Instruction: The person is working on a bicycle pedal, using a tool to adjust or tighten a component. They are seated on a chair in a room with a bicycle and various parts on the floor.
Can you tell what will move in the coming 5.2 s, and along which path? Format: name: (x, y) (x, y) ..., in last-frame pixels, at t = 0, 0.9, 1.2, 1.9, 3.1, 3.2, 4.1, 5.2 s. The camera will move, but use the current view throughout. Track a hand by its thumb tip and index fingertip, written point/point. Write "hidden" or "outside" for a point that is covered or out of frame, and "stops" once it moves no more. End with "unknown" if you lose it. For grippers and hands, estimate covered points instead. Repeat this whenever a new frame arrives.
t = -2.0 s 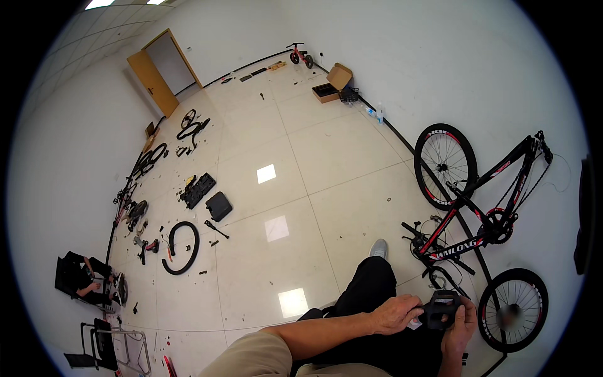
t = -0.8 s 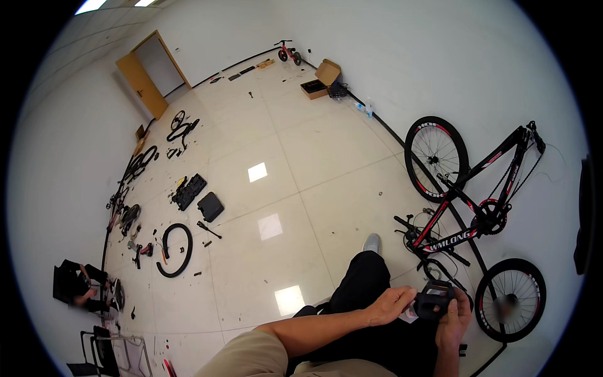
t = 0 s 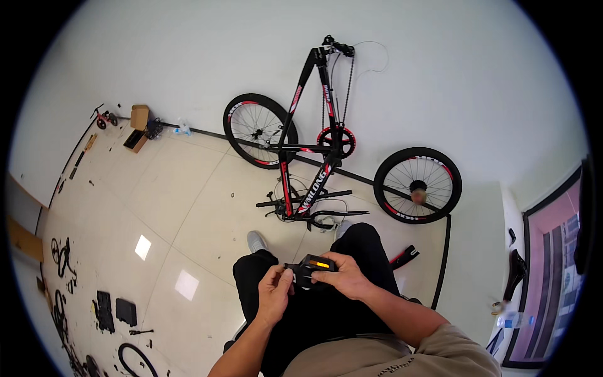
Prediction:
black bicycle pedal: (313, 270) (303, 297) (303, 297) (293, 284) (291, 196) (291, 196) (296, 188) (299, 187)
left hand: (289, 272)/(293, 269) (289, 277)/(290, 278) (293, 279)/(294, 274) (290, 275)/(288, 267) (288, 186)/(288, 185) (287, 186)/(288, 185) (291, 181)/(292, 178) (292, 178)/(293, 176)
right hand: (313, 274)/(312, 267) (300, 289)/(298, 282) (301, 285)/(299, 280) (304, 270)/(303, 258) (314, 157)/(308, 163) (314, 156)/(307, 163) (310, 165)/(305, 172) (306, 163)/(304, 169)

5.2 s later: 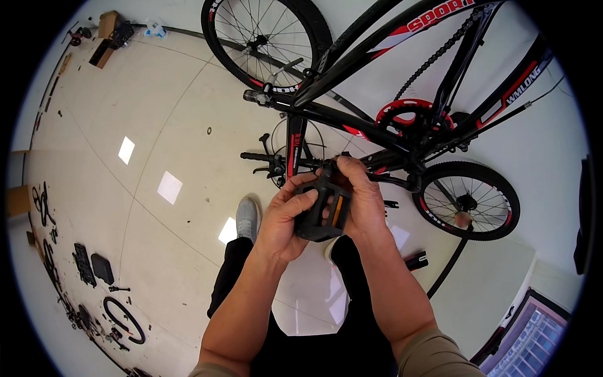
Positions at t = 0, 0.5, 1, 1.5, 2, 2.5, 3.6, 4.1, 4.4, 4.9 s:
left hand: (313, 190)/(315, 175) (316, 189)/(315, 170) (304, 200)/(317, 171) (309, 222)/(319, 179) (317, 206)/(319, 174) (314, 198)/(310, 178) (292, 182)/(335, 185) (298, 182)/(334, 186) (305, 186)/(333, 191) (344, 205)/(321, 187)
right hand: (349, 156)/(340, 161) (336, 163)/(336, 160) (336, 164)/(337, 157) (337, 162)/(337, 157) (353, 157)/(338, 157) (344, 160)/(338, 159) (338, 168)/(337, 157) (354, 173)/(339, 180) (338, 169)/(321, 175) (337, 168)/(321, 170)

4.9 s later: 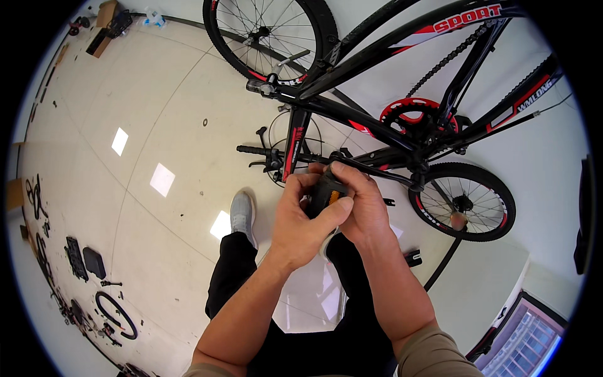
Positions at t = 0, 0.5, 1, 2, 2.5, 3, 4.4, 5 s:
left hand: (348, 202)/(323, 183) (308, 190)/(329, 195) (326, 196)/(337, 211) (331, 204)/(334, 203) (323, 225)/(320, 187) (331, 233)/(326, 199) (345, 233)/(296, 178) (310, 218)/(326, 199)
right hand: (340, 165)/(323, 166) (345, 161)/(325, 165) (351, 158)/(326, 168) (344, 163)/(326, 169) stops

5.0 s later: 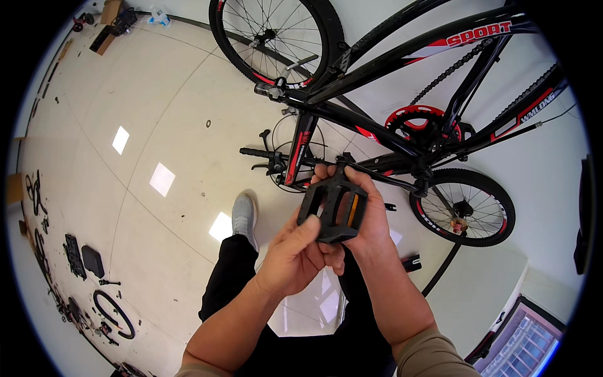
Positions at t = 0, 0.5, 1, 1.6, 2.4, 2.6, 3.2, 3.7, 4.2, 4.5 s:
black bicycle pedal: (334, 209) (332, 207) (340, 206) (347, 202) (289, 192) (296, 199) (316, 203) (320, 205) (322, 201) (332, 205)
black and red bicycle frame with crank: (403, 119) (403, 118) (405, 118) (404, 117) (415, 125) (413, 125) (405, 119) stops
left hand: (315, 222)/(330, 204) (337, 240)/(317, 189) (343, 239)/(326, 192) (335, 229)/(327, 192) (281, 203)/(285, 188) (286, 211)/(294, 191) (312, 199)/(324, 190) (316, 199)/(328, 197) (304, 195)/(323, 195) (317, 200)/(334, 201)
right hand: (350, 168)/(329, 170) (359, 164)/(334, 170) (367, 163)/(348, 168) (370, 167)/(354, 155) (462, 180)/(437, 145) (447, 163)/(434, 139) (361, 151)/(341, 154) (358, 155)/(339, 156) stops

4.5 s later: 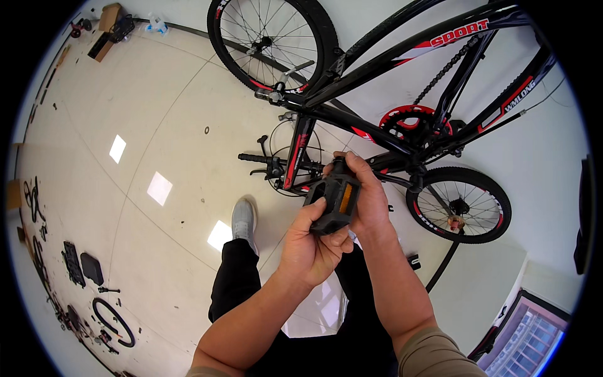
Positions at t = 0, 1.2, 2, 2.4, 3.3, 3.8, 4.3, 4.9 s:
black bicycle pedal: (333, 203) (321, 195) (326, 198) (326, 199) (333, 207) (324, 206) (327, 204) (318, 203)
left hand: (319, 198)/(335, 198) (343, 205)/(324, 181) (332, 236)/(319, 180) (335, 234)/(318, 180) (335, 235)/(346, 191) (287, 179)/(315, 191) (320, 197)/(336, 198) (324, 193)/(325, 192)
right hand: (355, 155)/(338, 156) (339, 161)/(331, 154) (338, 160)/(331, 154) (353, 159)/(332, 154) (341, 161)/(333, 154) (339, 161)/(331, 154) (343, 161)/(334, 155) (354, 159)/(332, 155)

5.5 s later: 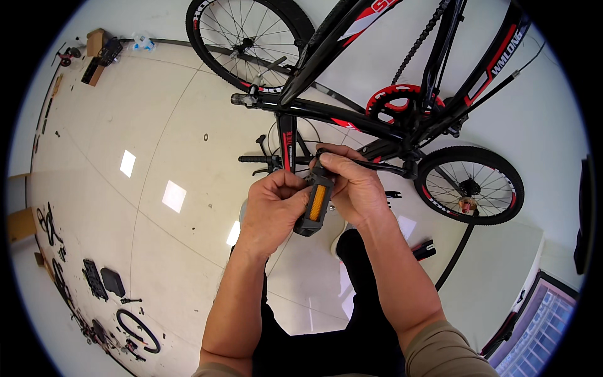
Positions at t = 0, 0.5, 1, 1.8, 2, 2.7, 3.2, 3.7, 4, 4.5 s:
left hand: (310, 189)/(309, 190) (282, 187)/(301, 192) (289, 200)/(302, 211) (287, 212)/(302, 196) (297, 219)/(307, 200) (265, 202)/(312, 192) (288, 215)/(310, 199) (330, 232)/(309, 184) (307, 220)/(313, 181) (315, 218)/(337, 193)
right hand: (327, 157)/(320, 148) (326, 157)/(319, 148) (340, 145)/(321, 149) stops

